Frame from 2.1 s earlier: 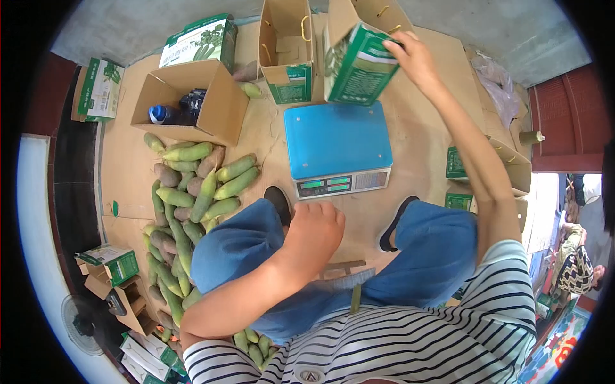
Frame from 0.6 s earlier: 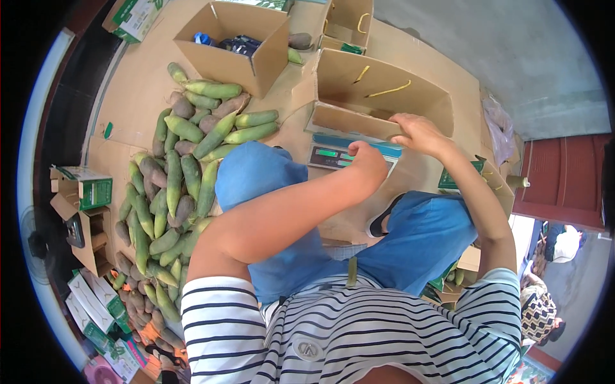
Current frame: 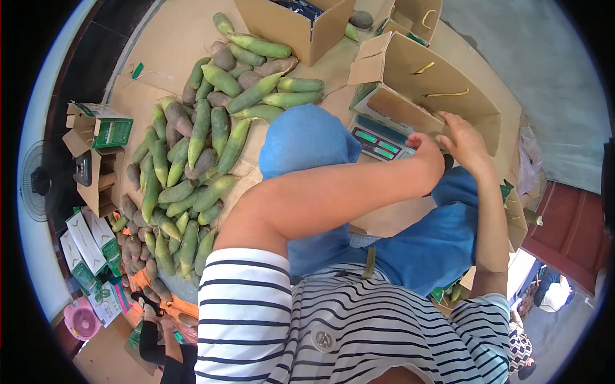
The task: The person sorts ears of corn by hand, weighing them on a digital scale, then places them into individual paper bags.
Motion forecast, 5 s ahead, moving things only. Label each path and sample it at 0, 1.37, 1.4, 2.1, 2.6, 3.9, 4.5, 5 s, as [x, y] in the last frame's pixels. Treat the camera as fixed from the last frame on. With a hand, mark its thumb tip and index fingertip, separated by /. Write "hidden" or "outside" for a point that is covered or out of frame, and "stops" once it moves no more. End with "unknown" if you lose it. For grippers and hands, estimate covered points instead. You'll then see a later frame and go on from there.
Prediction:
green printed cardboard box with yellow handles: [428, 91] [431, 99] [429, 97] [440, 107] [435, 105] [426, 99] [430, 102] [442, 120]
long green radish: [199, 132] [210, 126] [204, 129] [399, 79] [430, 106] hidden hidden hidden
dark purplish radish: [202, 163] [202, 163] [202, 163] [202, 163] [202, 163] [200, 165] [243, 167] [312, 141]
left hand: [413, 173]/[417, 161] [213, 151]/[201, 150] [216, 150]/[205, 150] [345, 93]/[344, 85] [421, 82]/[417, 73] [208, 161]/[207, 153] [255, 176]/[232, 158] [456, 94]/[446, 48]
right hand: [442, 136]/[444, 116] [442, 132]/[445, 122] [441, 131]/[444, 121] [434, 129]/[435, 124] [437, 128]/[441, 123] [439, 130]/[444, 122] [429, 125]/[436, 125] [430, 125]/[435, 122]

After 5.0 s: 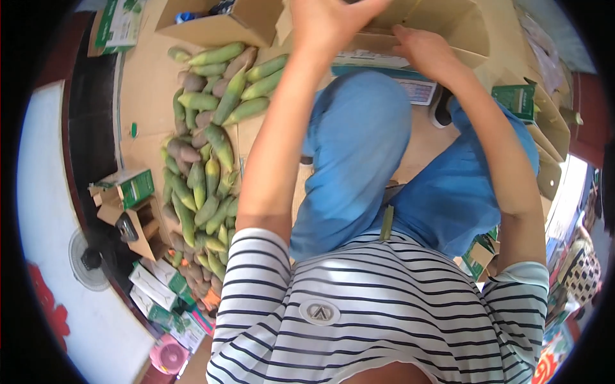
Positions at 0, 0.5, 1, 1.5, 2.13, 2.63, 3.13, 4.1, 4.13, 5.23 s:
green printed cardboard box with yellow handles: [408, 34] [389, 37] [392, 35] [385, 32] [389, 30] [389, 31] [384, 31] [393, 24] [389, 22] [373, 19]
dark purplish radish: [277, 127] [366, 25] [366, 25] [366, 25] [366, 25] [366, 25] [366, 25] [366, 25] [366, 25] hidden
tapered green radish: [239, 147] [239, 147] [264, 148] [272, 143] [393, 17] hidden hidden [386, 33] [386, 33] hidden
green radish with long root: [240, 194] [240, 194] [240, 194] [240, 194] [240, 194] [240, 194] [247, 195] [222, 56] [220, 33] hidden
left hand: outside [264, 134]/[250, 126] [276, 170]/[257, 171] [270, 148]/[276, 149] [350, 31]/[348, 5] [291, 205]/[283, 196] [249, 202]/[245, 193] [267, 52]/[234, 46] [283, 34]/[246, 26] [247, 236]/[240, 235]
right hand: [398, 46]/[402, 40] [401, 48]/[406, 39] [406, 45]/[409, 34] [399, 48]/[407, 42] [397, 51]/[404, 45] [406, 45]/[409, 33] [405, 44]/[409, 33] [401, 50]/[408, 43] [400, 50]/[407, 43] [406, 44]/[410, 25]

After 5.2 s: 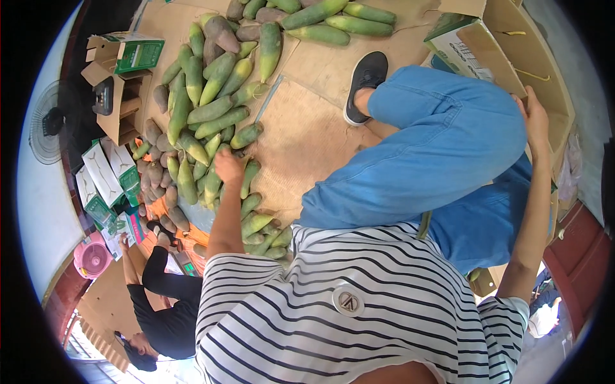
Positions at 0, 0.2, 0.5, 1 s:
green radish: [214, 177] [214, 177] [220, 161] [226, 162]
left hand: [234, 158]/[227, 153] [214, 172]/[203, 168] [223, 182]/[209, 174] [234, 179]/[220, 176]

